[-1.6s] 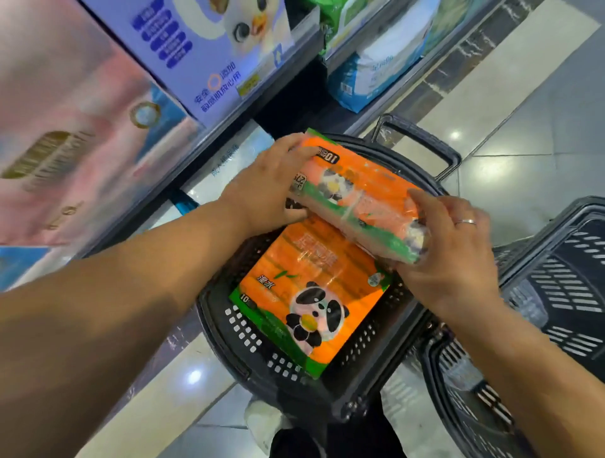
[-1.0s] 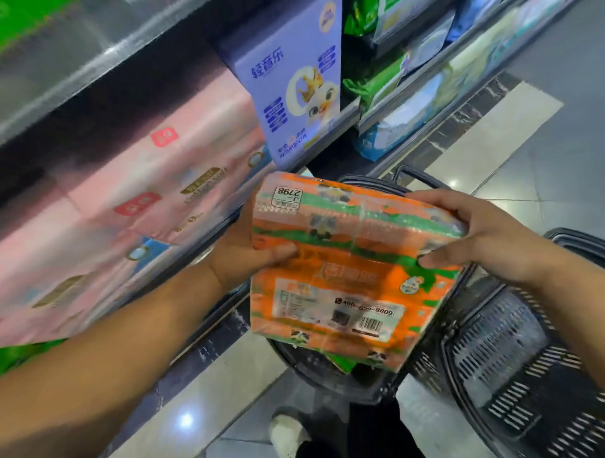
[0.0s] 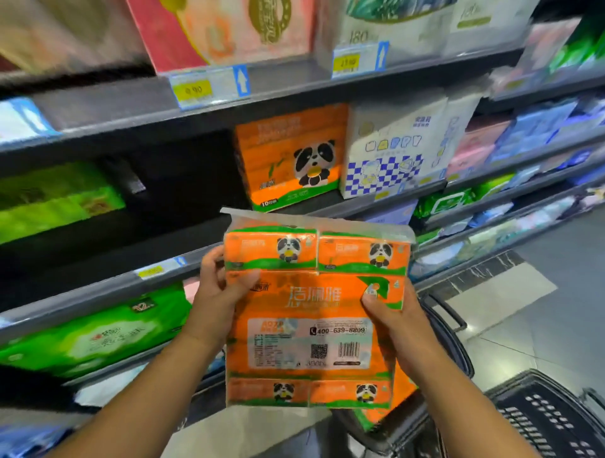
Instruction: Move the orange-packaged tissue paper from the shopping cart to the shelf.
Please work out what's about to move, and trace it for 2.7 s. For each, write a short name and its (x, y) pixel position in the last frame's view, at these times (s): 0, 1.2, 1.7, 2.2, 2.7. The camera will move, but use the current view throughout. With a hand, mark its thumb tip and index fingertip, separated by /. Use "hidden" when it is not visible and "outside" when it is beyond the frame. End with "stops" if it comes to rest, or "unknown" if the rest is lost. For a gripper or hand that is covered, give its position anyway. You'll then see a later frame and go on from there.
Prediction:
orange panda tissue pack: (314, 314) (179, 172) (144, 195) (158, 180) (169, 180)
left hand: (262, 278)/(239, 245) (24, 193)/(33, 182) (67, 218)/(51, 209) (84, 172)/(62, 183) (147, 204)/(106, 190)
right hand: (359, 297)/(373, 272) (269, 139)/(275, 133) (205, 161)/(218, 146) (214, 146)/(220, 139) (212, 182)/(233, 169)

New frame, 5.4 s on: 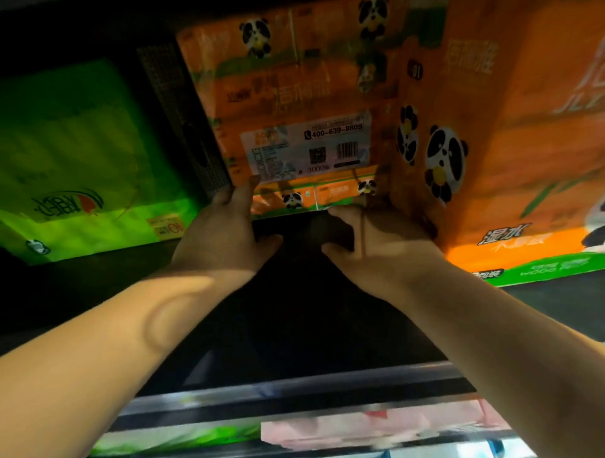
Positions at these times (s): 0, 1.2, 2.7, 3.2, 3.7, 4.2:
orange panda tissue pack: (295, 113) hidden hidden hidden (319, 184) (319, 184)
left hand: (282, 236)/(258, 178) outside outside outside outside unknown
right hand: (327, 240)/(326, 205) outside outside outside outside unknown

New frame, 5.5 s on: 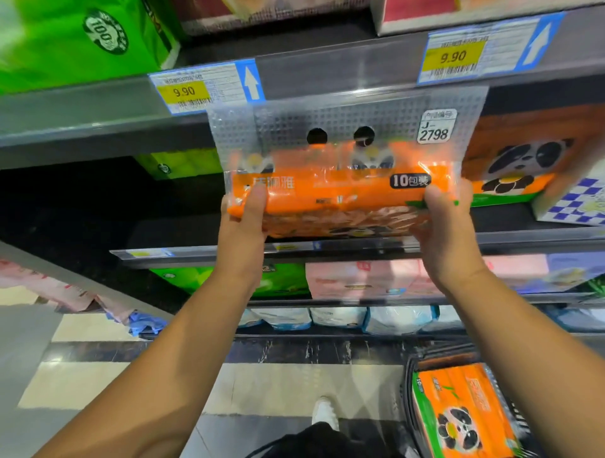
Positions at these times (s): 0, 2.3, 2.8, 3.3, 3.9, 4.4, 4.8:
orange panda tissue pack: (342, 184) hidden (345, 145) (342, 136) (312, 129) stops

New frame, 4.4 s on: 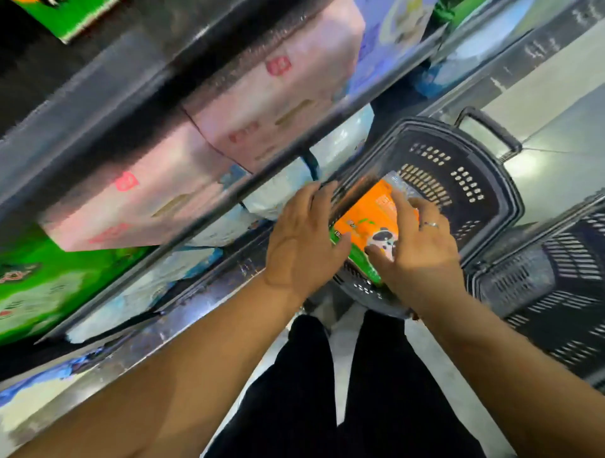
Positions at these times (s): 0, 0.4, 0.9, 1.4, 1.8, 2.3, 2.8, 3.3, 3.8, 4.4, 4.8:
orange panda tissue pack: (372, 225) (372, 225) (387, 228) (393, 230) (417, 225) (398, 228) (161, 254) hidden hidden hidden hidden
left hand: (352, 229)/(331, 184) (364, 226)/(352, 201) (365, 232)/(344, 208) (372, 231)/(350, 213) (388, 227)/(356, 199) (338, 220)/(289, 188) (115, 268)/outside unknown
right hand: (373, 241)/(400, 190) (386, 234)/(408, 198) (395, 236)/(431, 233) (400, 239)/(442, 238) (425, 233)/(481, 241) (416, 229)/(491, 212) (403, 22)/(424, 91) unknown

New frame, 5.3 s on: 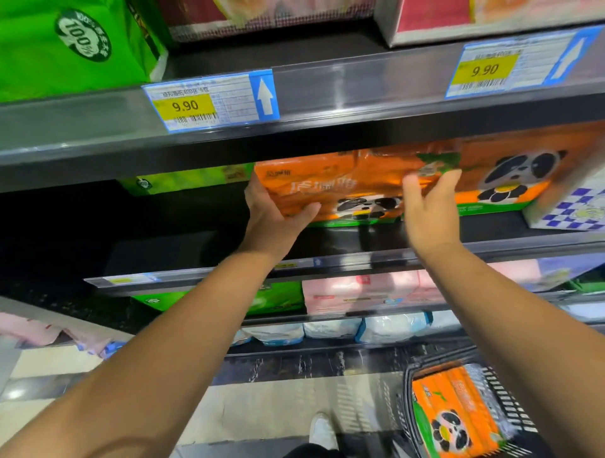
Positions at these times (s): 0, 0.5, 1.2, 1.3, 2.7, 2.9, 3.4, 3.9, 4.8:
orange panda tissue pack: (457, 413) (457, 413) (457, 413) (457, 413) (479, 412) (465, 412) (460, 411) (492, 417) (581, 409)
left hand: (320, 200)/(274, 165) (312, 179)/(292, 172) (299, 199)/(265, 162) (322, 225)/(298, 183) (461, 408)/(453, 383) (446, 404)/(437, 378) (446, 404)/(431, 373) (472, 411)/(448, 369) (542, 391)/(483, 364)
right hand: (411, 169)/(426, 168) (382, 205)/(398, 191) (379, 232)/(396, 196) (388, 244)/(403, 206) (484, 430)/(505, 441) (473, 421)/(484, 442) (470, 419)/(478, 443) (506, 427)/outside outside

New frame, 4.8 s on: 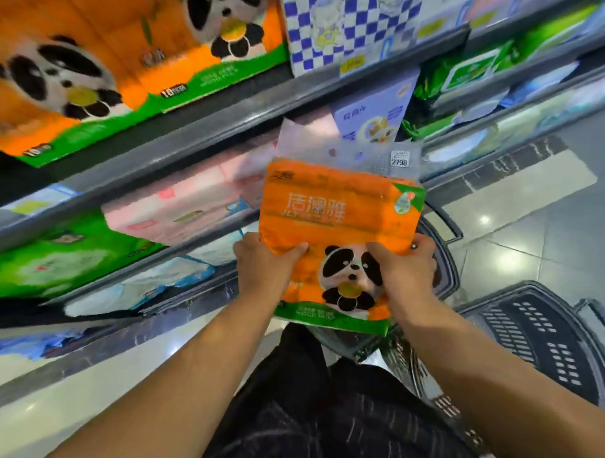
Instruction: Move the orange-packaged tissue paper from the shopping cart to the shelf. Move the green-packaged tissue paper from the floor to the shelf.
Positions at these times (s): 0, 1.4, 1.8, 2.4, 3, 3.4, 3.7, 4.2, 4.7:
orange panda tissue pack: (338, 241) (101, 69) (98, 45) (139, 53) (171, 63) (170, 67) (147, 82) (147, 82) hidden
left hand: (306, 238)/(267, 234) outside outside outside (12, 83)/outside outside outside unknown
right hand: (369, 241)/(403, 236) (52, 80)/outside (117, 70)/outside (118, 61)/outside (136, 27)/outside (133, 66)/outside (22, 141)/(49, 66) unknown

